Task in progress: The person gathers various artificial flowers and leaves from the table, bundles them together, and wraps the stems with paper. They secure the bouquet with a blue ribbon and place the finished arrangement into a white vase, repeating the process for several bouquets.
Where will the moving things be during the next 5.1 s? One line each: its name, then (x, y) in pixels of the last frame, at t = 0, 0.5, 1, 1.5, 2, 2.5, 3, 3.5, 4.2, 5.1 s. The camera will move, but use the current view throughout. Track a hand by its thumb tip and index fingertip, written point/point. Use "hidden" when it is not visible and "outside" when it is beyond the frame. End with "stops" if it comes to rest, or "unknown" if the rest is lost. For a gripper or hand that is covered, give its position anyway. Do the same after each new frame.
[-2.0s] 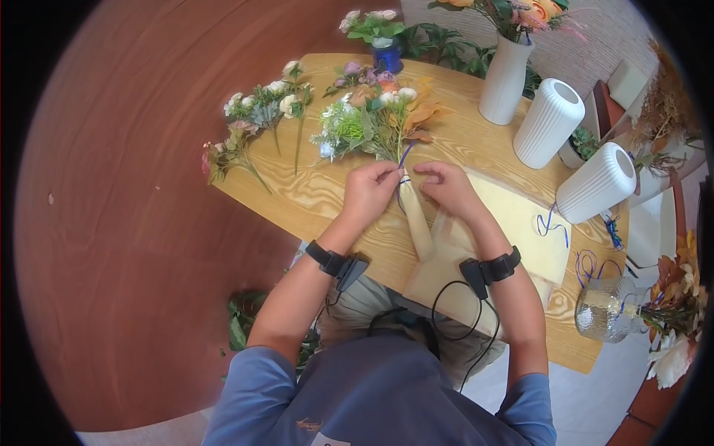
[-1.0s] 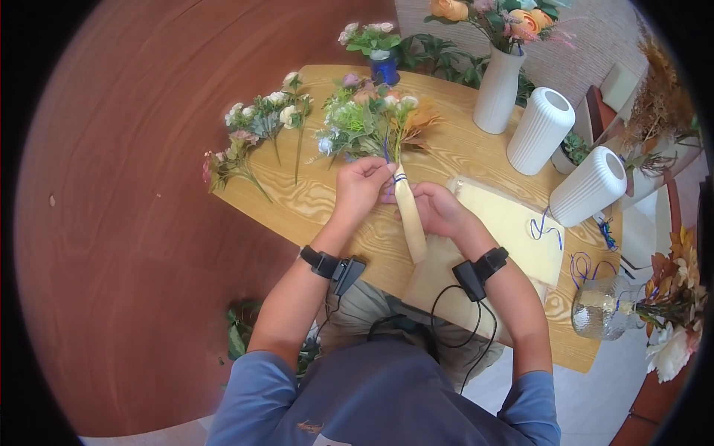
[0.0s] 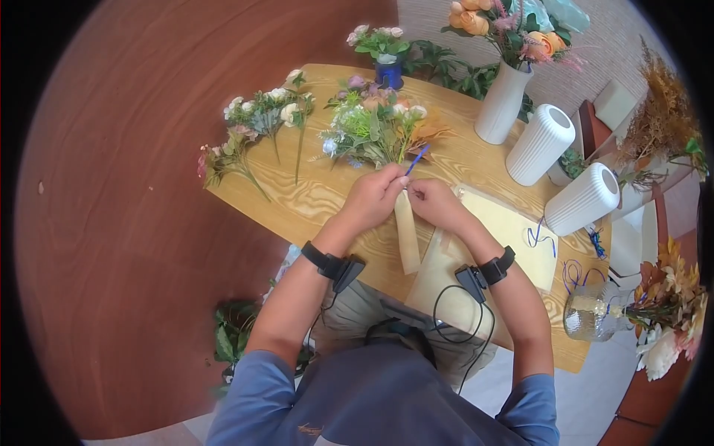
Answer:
orange and white bouquet with paper-wrapped stems: (388, 145) (376, 160) (372, 157) (363, 149) (374, 112) (389, 132) (407, 138) (420, 138) (433, 136) (431, 147)
blue ribbon: (409, 173) (409, 192) (404, 186) (400, 180) (404, 164) (406, 186) (407, 178) (415, 178) (423, 177) (422, 190)
left hand: (402, 179)/(402, 177) (404, 189)/(401, 189) (403, 199)/(401, 197) (395, 189)/(394, 186) (400, 162)/(401, 158) (403, 179)/(402, 178) (405, 185)/(406, 179) (410, 182)/(413, 171) (415, 181)/(417, 176) (413, 183)/(411, 185)
right hand: (411, 196)/(415, 200) (419, 194)/(423, 197) (407, 180)/(408, 188) (403, 197)/(401, 198) (406, 185)/(408, 172) (412, 200)/(416, 189) (410, 172)/(411, 170) (420, 170)/(419, 170) (431, 162)/(430, 167) (435, 191)/(436, 188)

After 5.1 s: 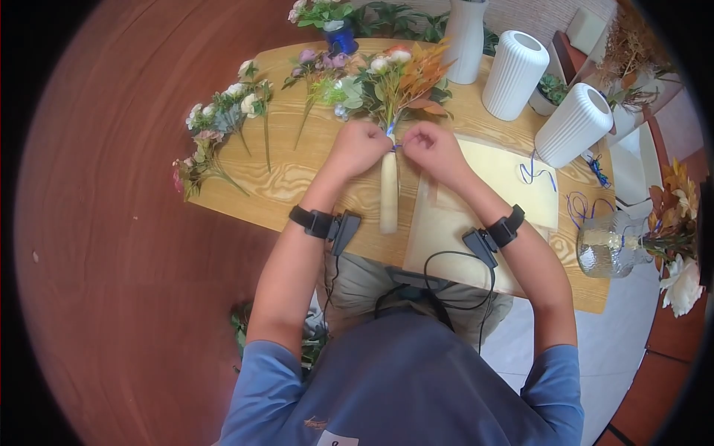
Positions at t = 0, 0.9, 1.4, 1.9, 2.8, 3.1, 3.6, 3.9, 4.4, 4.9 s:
orange and white bouquet with paper-wrapped stems: (393, 98) (393, 97) (390, 97) (390, 96) (391, 99) (394, 105) (397, 102) (381, 83) (417, 2) hidden
blue ribbon: (394, 145) (393, 150) (393, 154) (389, 155) (396, 154) (399, 159) (409, 161) (406, 152) (466, 94) (560, 14)
left hand: (383, 140)/(381, 142) (388, 151)/(387, 149) (380, 154)/(377, 152) (376, 154)/(371, 156) (384, 133)/(383, 140) (384, 142)/(381, 148) (401, 156)/(399, 161) (396, 148)/(398, 147) (418, 121)/(413, 120) outside/(529, 1)
right hand: (407, 143)/(408, 140) (401, 148)/(410, 152) (411, 153)/(421, 161) (413, 164)/(423, 171) (405, 137)/(416, 149) (410, 140)/(417, 151) (405, 134)/(403, 144) (396, 125)/(389, 132) (420, 100)/(410, 78) (576, 79)/(582, 78)

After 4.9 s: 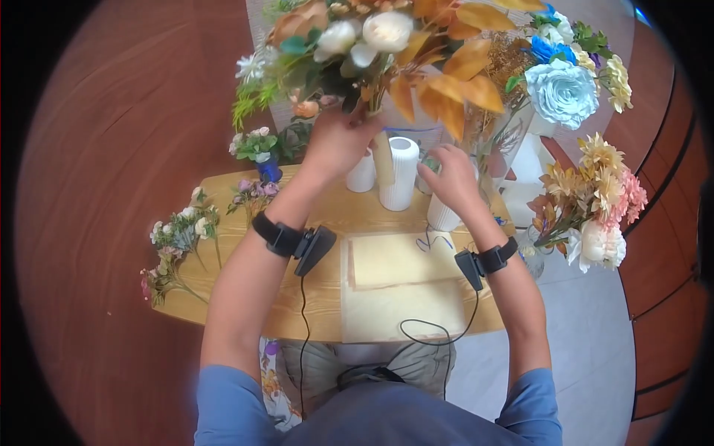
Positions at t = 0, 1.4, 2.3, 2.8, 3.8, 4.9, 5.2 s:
orange and white bouquet with paper-wrapped stems: (374, 61) (442, 60) (438, 67) (451, 101) (469, 159) (484, 159) (476, 154)
blue ribbon: (390, 132) (452, 116) (445, 124) (443, 165) hidden hidden hidden
white ribbed vase: (445, 210) (434, 200) (435, 198) (432, 202) (435, 218) (449, 215) (451, 212)
left hand: (382, 116)/(373, 130) (450, 104)/(442, 109) (441, 111)/(437, 113) (439, 149)/(442, 147) (442, 181)/(446, 169) (454, 189)/(457, 170) (442, 222)/(438, 204)
right hand: (423, 163)/(430, 159) (441, 189)/(452, 177) (440, 188)/(463, 164) (438, 188)/(461, 164) (448, 204)/(447, 191) (452, 199)/(468, 184) (452, 199)/(469, 184)

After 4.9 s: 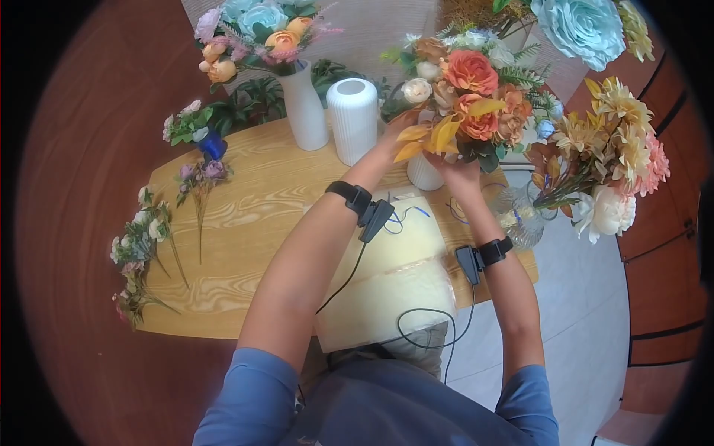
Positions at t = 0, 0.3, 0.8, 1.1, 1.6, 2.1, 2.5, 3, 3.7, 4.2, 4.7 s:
orange and white bouquet with paper-wrapped stems: (466, 98) (453, 90) stops
white ribbed vase: (424, 172) (427, 169) (420, 169) (409, 170) (407, 167) (400, 167) stops
stack of cream wrapping paper: (384, 271) (384, 271) (375, 273) (367, 276) (357, 282) (346, 273) (324, 277) stops
purple flower sprig: (204, 182) (204, 182) (204, 182) (204, 182) (204, 182) (204, 182) (204, 182) (204, 180) (186, 156) (229, 139) (233, 157)
left hand: (428, 137)/(430, 113) (417, 179)/(410, 155) (409, 221)/(406, 192) (389, 224)/(387, 197) (397, 251)/(405, 217) (390, 284)/(409, 247) (328, 212)/(327, 205) (192, 235)/(195, 235) (209, 207)/(204, 203) (251, 205)/(252, 212) (197, 235)/(196, 233)
right hand: (427, 151)/(446, 130) (427, 151)/(447, 130) (422, 148)/(437, 133) (414, 147)/(426, 139) (411, 151)/(431, 134) (424, 201)/(442, 185) (330, 209)/(338, 197) (261, 234)/(272, 220) (270, 232)/(277, 229) (261, 219)/(258, 210) (267, 225)/(266, 230)

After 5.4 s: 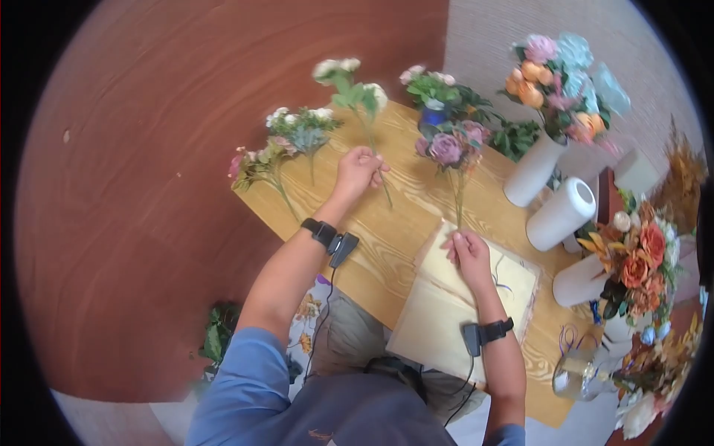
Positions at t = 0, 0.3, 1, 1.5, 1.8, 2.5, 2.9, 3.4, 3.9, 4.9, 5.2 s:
purple flower sprig: (453, 154) (464, 149) (458, 146) (455, 149) (455, 148) (446, 151) (446, 150) (423, 153) (399, 157) hidden hidden
long-stemmed white flower sprig: (357, 98) (392, 123) (434, 108) (428, 107) (425, 109) (420, 118) (425, 123) (410, 121) (394, 120) hidden hidden
white rose bunch with grey-green leaves: (301, 130) (301, 130) (301, 130) (301, 130) (302, 130) (311, 84) (352, 84) (448, 143) (448, 141) (444, 135) (463, 136)
left hand: (381, 159)/(377, 162) (427, 196)/(420, 199) (459, 221)/(454, 224) (442, 213)/(439, 214) (318, 165)/(314, 163) (343, 141)/(343, 139) (411, 177)/(415, 186) (481, 230)/(476, 242) (471, 220)/(465, 234) (465, 207)/(467, 217) (473, 217)/(476, 229)
right hand: (456, 235)/(449, 237) (460, 232)/(451, 231) (456, 236)/(451, 244) (456, 237)/(449, 239) (455, 238)/(448, 238) (455, 236)/(448, 238) (457, 235)/(450, 237) (465, 234)/(458, 241) (464, 233)/(458, 227) (472, 235)/(461, 235) (467, 241)/(456, 245)

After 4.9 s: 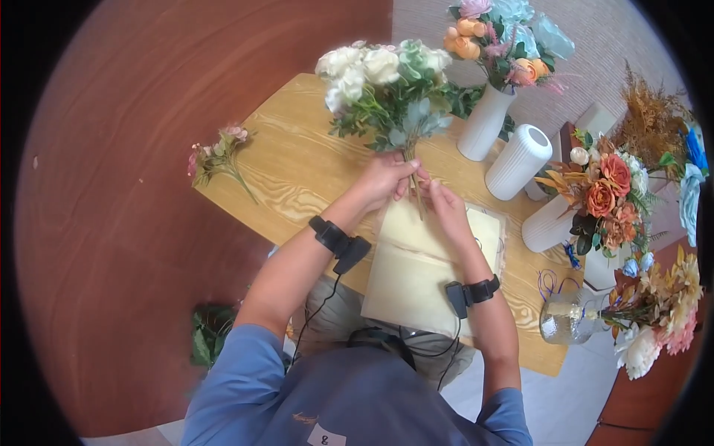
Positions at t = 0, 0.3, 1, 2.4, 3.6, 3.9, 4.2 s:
white rose bunch with grey-green leaves: (387, 98) (400, 95) (314, 101) (402, 72) (379, 69) (364, 67) (376, 61)
pink flower sprig: (218, 156) (218, 156) (218, 156) (331, 85) (295, 99) (301, 88) (328, 84)
left hand: (416, 161)/(419, 171) (424, 168)/(429, 180) (338, 176)/(332, 184) (377, 152)/(372, 155) (363, 143)/(370, 143) (366, 140)/(373, 142) (379, 140)/(378, 147)
right hand: (427, 187)/(416, 191) (422, 193)/(413, 199) (392, 179)/(391, 194) (396, 166)/(390, 177) (407, 164)/(395, 171) (399, 167)/(388, 175) (396, 172)/(386, 181)

